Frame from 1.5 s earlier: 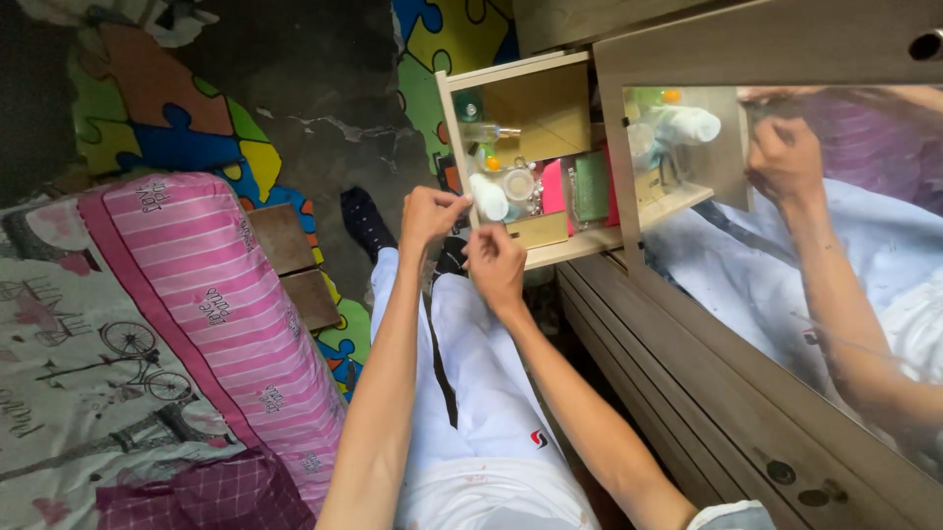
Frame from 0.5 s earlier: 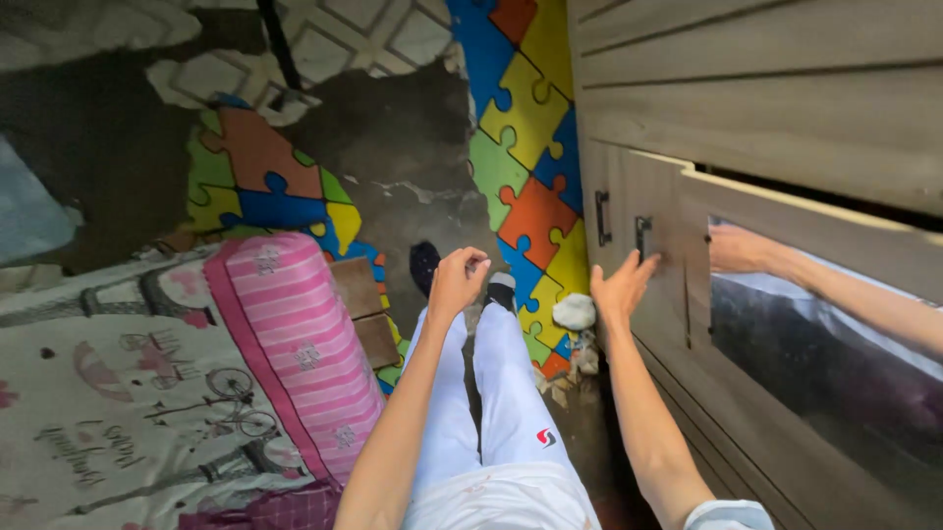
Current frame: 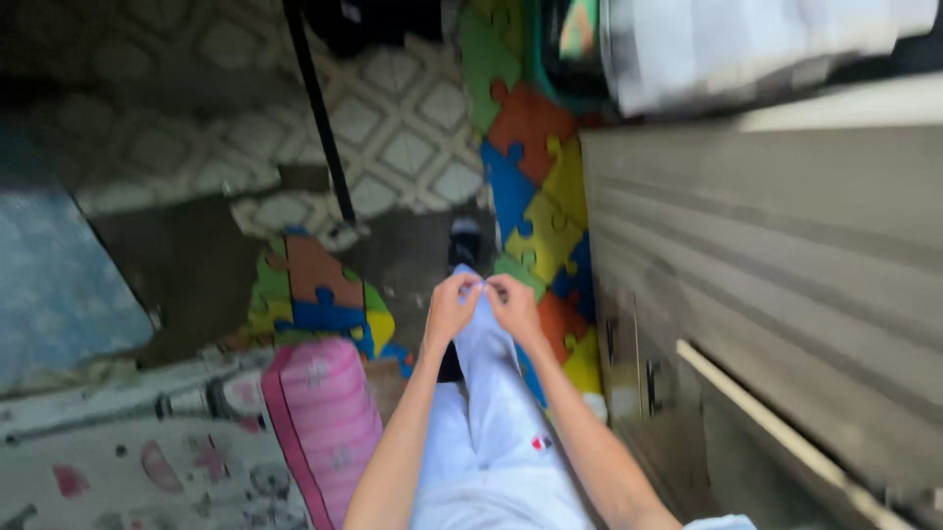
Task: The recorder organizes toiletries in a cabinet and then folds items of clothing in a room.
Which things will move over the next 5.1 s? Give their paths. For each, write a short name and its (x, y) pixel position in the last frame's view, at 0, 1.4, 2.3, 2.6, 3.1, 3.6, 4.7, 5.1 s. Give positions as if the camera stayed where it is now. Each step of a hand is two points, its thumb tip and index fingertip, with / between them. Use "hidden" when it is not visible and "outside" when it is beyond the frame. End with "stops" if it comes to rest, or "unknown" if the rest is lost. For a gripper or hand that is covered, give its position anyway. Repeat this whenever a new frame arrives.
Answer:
navy blue shirt: hidden (376, 38) outside hidden outside hidden hidden hidden
left hand: (480, 286)/(477, 278) (375, 87)/(377, 58) outside unknown
right hand: (486, 285)/(488, 279) (383, 43)/(388, 35) outside unknown

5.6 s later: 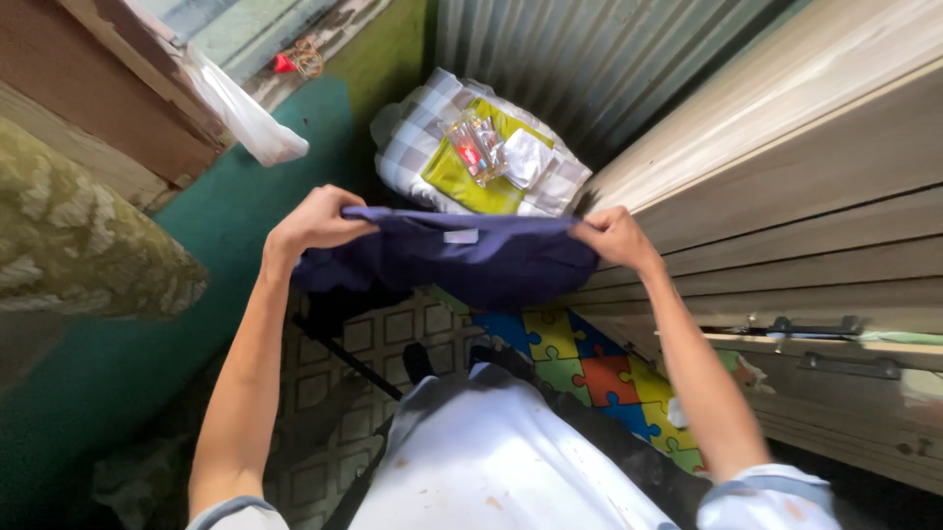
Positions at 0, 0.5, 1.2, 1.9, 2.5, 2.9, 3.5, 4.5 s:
navy blue shirt: (457, 255) (475, 269) (443, 236) (487, 227) (552, 270) (521, 247) (502, 255) (485, 241)
left hand: (372, 226)/(365, 220) (455, 236)/(454, 265) (447, 204)/(452, 221) (454, 184)/(459, 195) (495, 245)/(494, 233) (483, 213)/(483, 203) (514, 201)/(503, 204) (424, 248)/(460, 243)
right hand: (572, 229)/(594, 250) (503, 219)/(512, 249) (497, 278)/(502, 265) (582, 220)/(575, 201) (595, 214)/(606, 200) (589, 224)/(596, 221) (505, 257)/(522, 217) (523, 211)/(520, 199)

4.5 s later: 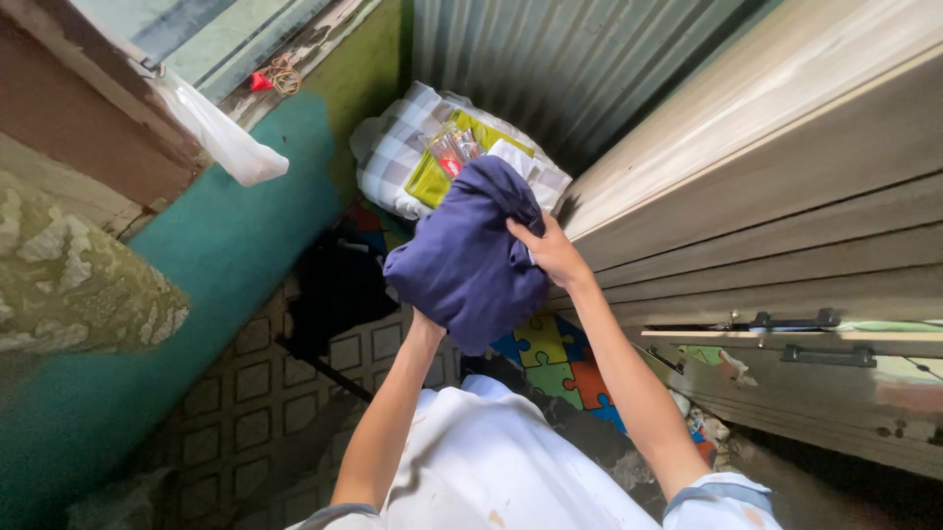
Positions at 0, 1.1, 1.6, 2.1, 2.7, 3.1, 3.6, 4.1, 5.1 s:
navy blue shirt: (471, 253) (515, 196) stops
clear plastic toiletry packets: (452, 150) (452, 150) (452, 150) (438, 151) (408, 143) (446, 131) (390, 164) (490, 276) (615, 372)
left hand: (411, 264)/(446, 256) (497, 210)/(479, 205) (477, 228)/(461, 234) (437, 219)/(427, 223) (419, 163)/(406, 162) (410, 197)/(399, 202) (399, 204)/(381, 204) (495, 294)/(491, 292) (595, 384)/(591, 383)
right hand: (509, 223)/(504, 211) (542, 188)/(573, 171) (474, 175)/(493, 155) (444, 172)/(454, 146) (419, 148)/(413, 145) (440, 140)/(475, 136) (402, 192)/(414, 168) (505, 310)/(502, 303) (631, 376)/(654, 370)

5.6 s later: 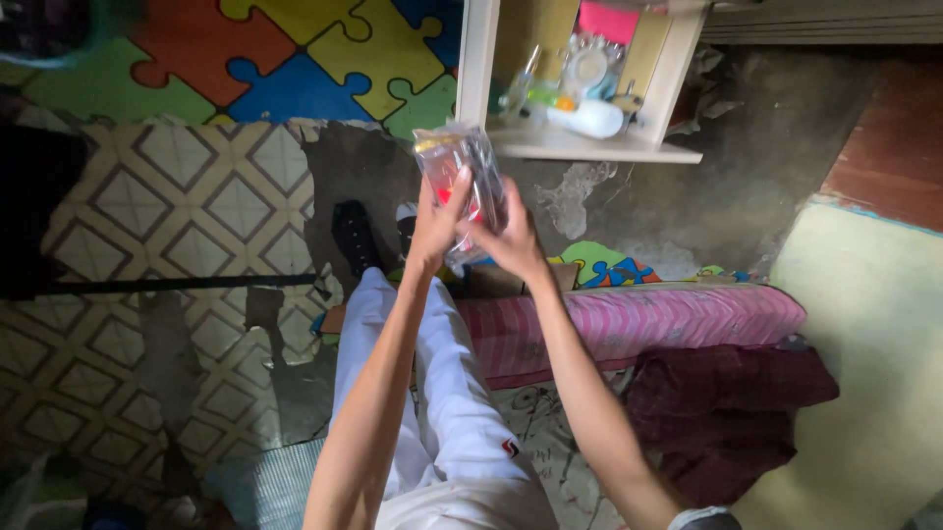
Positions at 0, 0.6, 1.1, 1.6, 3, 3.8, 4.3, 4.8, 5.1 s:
light wooden drawer: (578, 81) (578, 81) (578, 81) (588, 39) (378, 63) (378, 63) hidden hidden hidden
clear plastic toiletry packets: (461, 184) (563, 72) (529, 24) (529, 24) hidden hidden hidden hidden hidden
left hand: (463, 173)/(461, 160) (497, 204)/(476, 164) (493, 199)/(486, 171) (444, 151)/(458, 145) (28, 283)/(35, 273) (22, 311)/(39, 281) outside unknown
right hand: (471, 211)/(488, 174) (540, 94)/(580, 68) (523, 177)/(522, 197) (558, 94)/(556, 95) (92, 228)/(77, 211) (58, 310)/(58, 302) outside unknown

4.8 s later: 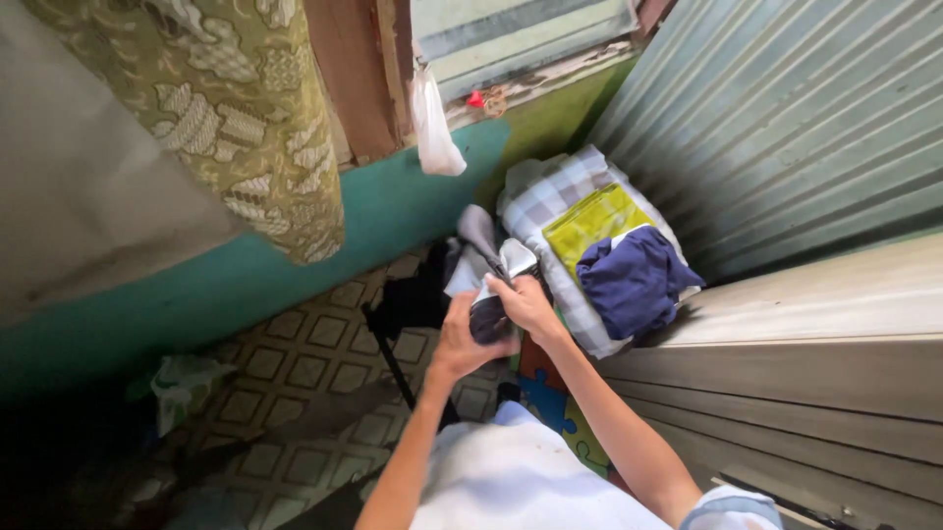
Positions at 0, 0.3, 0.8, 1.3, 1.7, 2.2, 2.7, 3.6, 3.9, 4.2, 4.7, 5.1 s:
dark grey shorts: (486, 280) (483, 322) (501, 288) (516, 280) (485, 316) (537, 337) (562, 372) (518, 342) (521, 337) (521, 343) (520, 328) (518, 327)
left hand: (510, 345)/(480, 288) (495, 283)/(490, 272) (475, 246)/(474, 248) (608, 289)/(614, 285) (372, 285)/(381, 288) (444, 326)/(442, 332) (478, 327)/(479, 336) (544, 329)/(554, 310) (502, 317)/(505, 301) (548, 352)/(553, 325) (454, 337)/(423, 298) (449, 333)/(426, 322)
right hand: (490, 279)/(490, 297) (538, 247)/(514, 254) (586, 255)/(601, 248) (542, 252)/(543, 254) (574, 265)/(577, 268) (581, 351)/(583, 348) (636, 384)/(645, 384) (530, 328)/(523, 322) (587, 311)/(598, 295) (571, 354)/(562, 323) (592, 337)/(610, 313) (592, 319)/(607, 315)

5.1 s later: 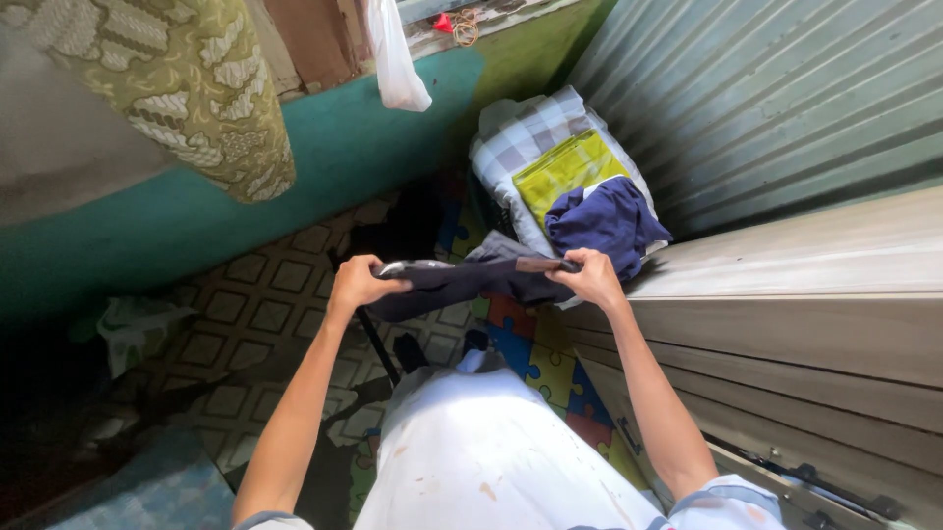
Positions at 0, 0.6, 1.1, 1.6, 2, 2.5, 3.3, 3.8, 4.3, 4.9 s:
dark grey shorts: (471, 283) (436, 273) (464, 272) (496, 291) (481, 298) (468, 288) (447, 291) (471, 300) (599, 248) (612, 233)
left hand: (404, 287)/(381, 275) (493, 271)/(488, 257) (491, 308)/(490, 299) (483, 279)/(469, 248) (489, 296)/(490, 273) (476, 265)/(478, 255) (409, 290)/(416, 265) (408, 276)/(449, 266) (567, 261)/(562, 258) (500, 295)/(493, 297)
right hand: (551, 276)/(567, 273) (509, 240)/(504, 258) (482, 265)/(488, 252) (497, 280)/(495, 270) (499, 284)/(493, 284) (486, 254)/(481, 258) (445, 325)/(442, 309) (496, 273)/(503, 244) (630, 227)/(641, 207) (576, 244)/(595, 219)

